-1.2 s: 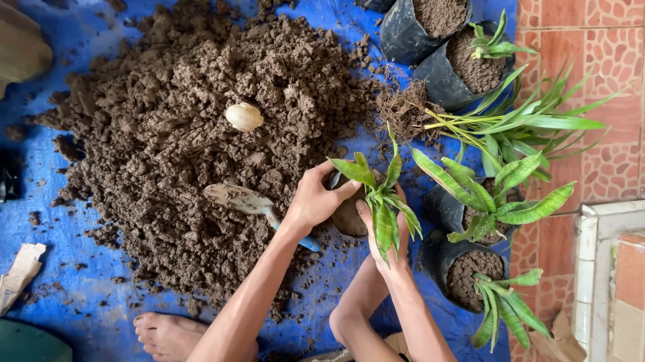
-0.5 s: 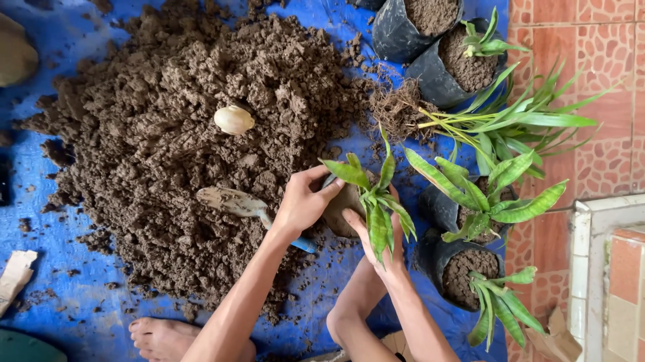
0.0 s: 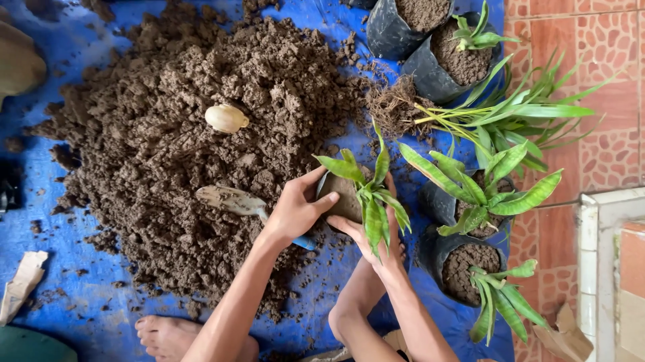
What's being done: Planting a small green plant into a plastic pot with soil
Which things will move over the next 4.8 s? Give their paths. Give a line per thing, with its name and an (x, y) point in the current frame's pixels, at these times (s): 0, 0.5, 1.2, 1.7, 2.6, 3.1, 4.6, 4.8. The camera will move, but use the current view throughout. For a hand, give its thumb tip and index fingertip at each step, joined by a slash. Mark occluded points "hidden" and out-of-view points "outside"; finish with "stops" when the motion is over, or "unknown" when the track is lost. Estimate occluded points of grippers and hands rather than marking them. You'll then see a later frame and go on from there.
left hand: (339, 197)/(333, 166) (347, 192)/(337, 166) (344, 176)/(344, 160) (349, 174)/(348, 165) (347, 178)/(348, 163) (349, 187)/(337, 161) (347, 180)/(338, 161) (352, 176)/(342, 159)
right hand: (319, 217)/(378, 172) (331, 209)/(393, 175) (352, 212)/(388, 183) (367, 199)/(385, 170) (367, 181)/(369, 173) (368, 197)/(371, 178) (358, 186)/(368, 178) (359, 182)/(368, 176)

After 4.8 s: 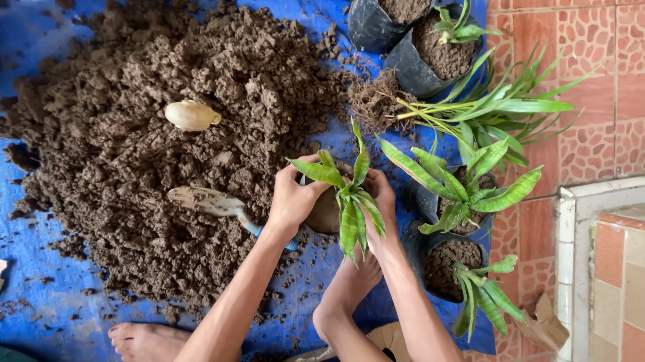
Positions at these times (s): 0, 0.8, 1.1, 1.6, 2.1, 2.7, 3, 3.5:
left hand: (336, 173)/(326, 155) (333, 171)/(329, 151) (296, 154)/(323, 150) (296, 133)/(351, 155) (289, 130)/(361, 149) (288, 153)/(333, 151) (289, 154)/(332, 153) (287, 166)/(329, 153)
right hand: (344, 179)/(353, 173) (340, 177)/(352, 176) (344, 183)/(358, 171) (331, 230)/(353, 196) (337, 229)/(366, 191) (330, 229)/(368, 178) (332, 211)/(369, 176) (329, 223)/(368, 177)

